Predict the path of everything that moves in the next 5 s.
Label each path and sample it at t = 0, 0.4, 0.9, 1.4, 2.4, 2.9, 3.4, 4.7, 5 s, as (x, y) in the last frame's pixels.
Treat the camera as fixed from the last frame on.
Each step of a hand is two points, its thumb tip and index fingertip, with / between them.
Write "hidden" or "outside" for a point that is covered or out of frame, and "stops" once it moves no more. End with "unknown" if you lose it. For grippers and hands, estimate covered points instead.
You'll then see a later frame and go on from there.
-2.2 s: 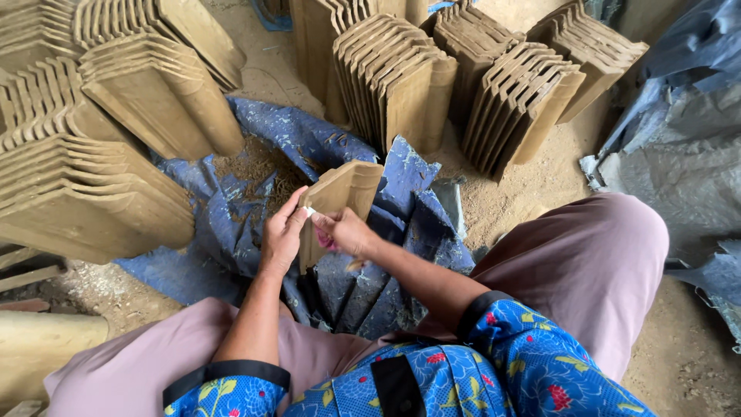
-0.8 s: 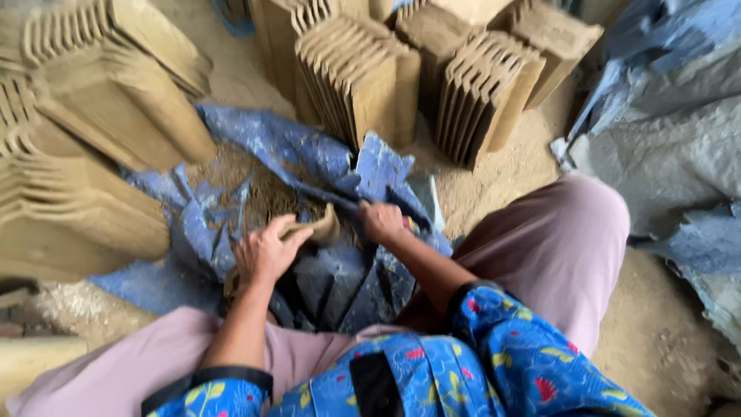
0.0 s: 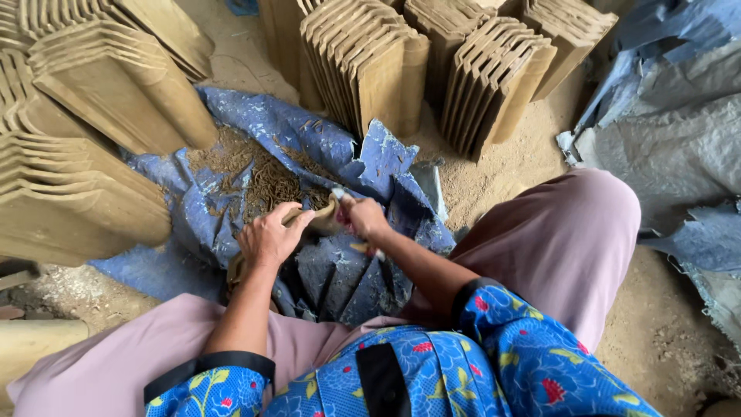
clay roof tile: (295, 224) (304, 220) (294, 217) (290, 221) (295, 207) (289, 213) (286, 218) (285, 204) (290, 201)
small knife with pink-wrapped handle: (346, 217) (323, 236) (365, 196) (349, 213) (358, 214) (319, 222) (368, 214) (334, 195) (343, 198)
left hand: (311, 211)/(298, 208) (314, 213)/(299, 211) (261, 212)/(275, 203) (282, 234)/(255, 201) (267, 220)/(233, 200) (272, 222)/(240, 198) (278, 229)/(250, 202) (266, 203)/(233, 197) (265, 203)/(232, 199)
right hand: (337, 196)/(338, 214) (321, 216)/(323, 230) (358, 201)/(363, 204) (352, 221)/(350, 219) (367, 216)/(366, 216) (316, 201)/(318, 219) (325, 216)/(329, 219) (336, 180)/(332, 186) (345, 201)/(344, 204)

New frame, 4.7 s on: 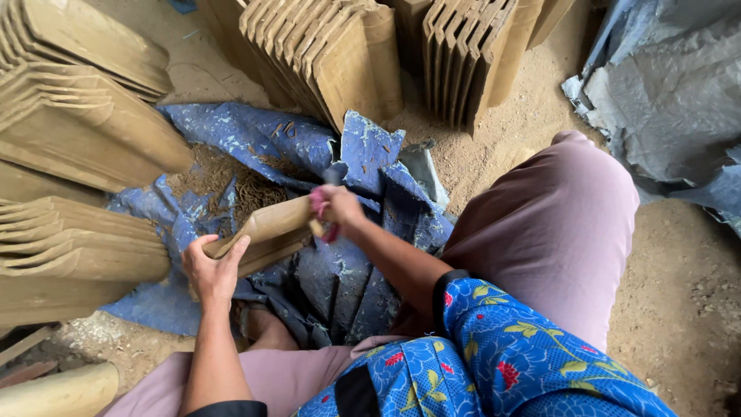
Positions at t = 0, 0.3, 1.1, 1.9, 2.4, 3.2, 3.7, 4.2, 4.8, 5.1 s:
clay roof tile: (269, 232) (274, 227) (282, 231) (305, 261) (317, 216) (325, 215) (313, 228) (317, 219) (313, 220) (311, 223)
small knife with pink-wrapped handle: (320, 208) (334, 204) (383, 215) (416, 222) (351, 197) (306, 257) (393, 222) (381, 182) (321, 245) (334, 233)
left hand: (246, 237)/(212, 236) (246, 237)/(212, 238) (267, 245)/(229, 235) (276, 257)/(267, 251) (297, 254)/(296, 235) (300, 254)/(303, 248) (297, 238)/(290, 236) (284, 235)/(280, 238) (295, 231)/(291, 235) (300, 234)/(294, 231)
right hand: (318, 193)/(316, 199) (336, 207)/(337, 209) (347, 206)/(347, 208) (385, 220)/(383, 218) (348, 181)/(344, 195) (297, 250)/(301, 267) (340, 221)/(340, 217) (377, 189)/(387, 200) (308, 220)/(312, 243) (317, 213)/(319, 236)

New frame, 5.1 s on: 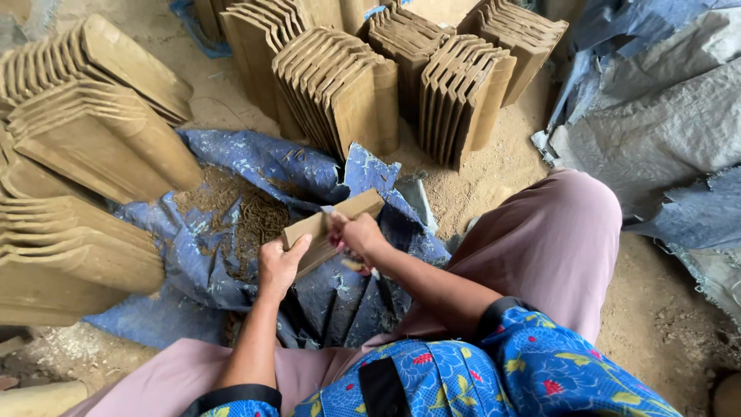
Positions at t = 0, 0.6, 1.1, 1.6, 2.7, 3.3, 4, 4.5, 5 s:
clay roof tile: (320, 231) (352, 230) (306, 243) (305, 241) (284, 265) (296, 269) (311, 256) (310, 255) (322, 243)
small knife with pink-wrapped handle: (340, 240) (381, 244) (368, 211) hidden (350, 223) (309, 251) (354, 206) (325, 242) (351, 209)
left hand: (309, 238)/(303, 238) (312, 246)/(307, 255) (270, 240)/(255, 248) (265, 240)/(249, 249) (218, 273)/(219, 283) (259, 265)/(263, 268) (306, 257)/(302, 243) (306, 253)/(299, 238) (314, 251)/(309, 235)
right hand: (327, 220)/(326, 242) (324, 247)/(327, 240) (369, 220)/(370, 221) (387, 236)/(387, 238) (347, 235)/(358, 229) (311, 255)/(311, 251) (338, 208)/(343, 217) (331, 248)/(334, 246) (361, 217)/(360, 217)

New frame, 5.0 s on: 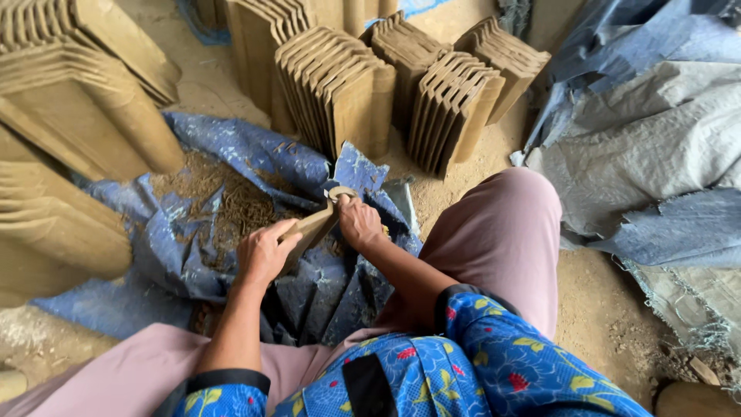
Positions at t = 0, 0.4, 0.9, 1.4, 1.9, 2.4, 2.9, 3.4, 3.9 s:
clay roof tile: (308, 228) (316, 233) (313, 225) (303, 235) (287, 257) (255, 201) (236, 201) (269, 231) (114, 248)
small knife with pink-wrapped handle: (337, 199) (341, 203) (351, 195) (342, 206) (339, 227) (339, 184) (349, 222) (343, 202) (210, 218)
left hand: (299, 235)/(295, 220) (307, 242)/(302, 226) (303, 240)/(299, 225) (286, 225)/(287, 214) (250, 270)/(250, 273) (219, 237)/(208, 228) (182, 212)/(181, 211) (230, 222)/(213, 212) (74, 241)/(47, 240)
right hand: (346, 208)/(346, 208) (348, 210)/(347, 213) (355, 212)/(356, 213) (320, 203)/(333, 209) (324, 223)/(327, 232) (320, 196)/(330, 191) (346, 184)/(348, 218) (342, 159)/(332, 185) (193, 241)/(202, 228)

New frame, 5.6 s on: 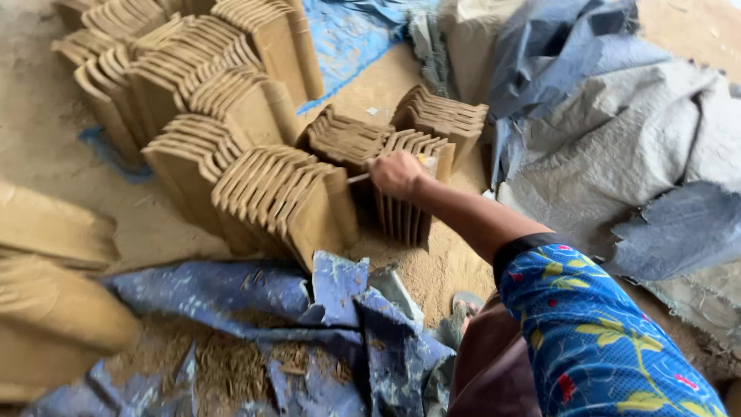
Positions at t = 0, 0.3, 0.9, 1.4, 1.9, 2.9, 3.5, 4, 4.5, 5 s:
clay roof tile: (449, 102) (449, 102) (449, 102) (457, 109) (470, 116) (568, 112) (344, 343) (319, 397) (298, 388) (320, 368)
small knife with pink-wrapped handle: (373, 175) (524, 136) (495, 106) (493, 105) (505, 119) (676, 44) (349, 336) (311, 367) (315, 368) (312, 361)
left hand: (60, 317)/(67, 311) (329, 222)/(335, 217) (474, 119)/(467, 109) (452, 109)/(450, 104) (463, 111)/(464, 111) (520, 18)/(553, 27) (307, 300)/(310, 307) (308, 388)/(264, 376) (286, 391)/(247, 377) (308, 392)/(287, 351)
right hand: (378, 177)/(384, 186) (486, 135)/(488, 139) (489, 110)/(487, 109) (488, 110)/(485, 114) (492, 129)/(496, 124) (623, 72)/(678, 73) (354, 357)/(365, 342) (306, 387)/(319, 383) (322, 373)/(322, 365) (328, 370)/(332, 366)

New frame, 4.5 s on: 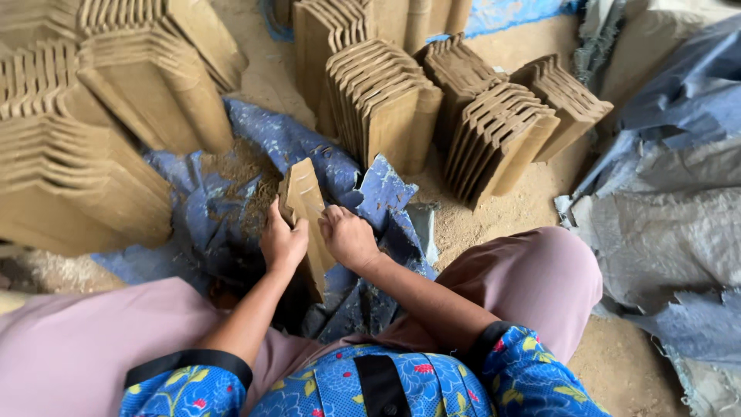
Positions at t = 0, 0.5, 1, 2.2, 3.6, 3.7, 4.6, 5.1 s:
clay roof tile: (307, 229) (329, 217) (342, 228) (334, 236) (333, 227) (332, 227) (328, 239) (321, 226)
small knife with pink-wrapped handle: (325, 217) (326, 209) (362, 194) (330, 228) (378, 191) (406, 191) (368, 218) (345, 235)
left hand: (298, 220)/(278, 197) (312, 223)/(313, 189) (325, 237)/(328, 200) (316, 241)/(314, 211) (305, 224)/(306, 205) (301, 223)/(303, 203) (306, 232)/(310, 221) (331, 234)/(323, 211)
right hand: (328, 222)/(331, 219) (333, 223)/(337, 223) (376, 206)/(375, 204) (327, 225)/(329, 243) (386, 205)/(383, 202) (397, 204)/(399, 202) (392, 248)/(393, 253) (351, 253)/(355, 248)

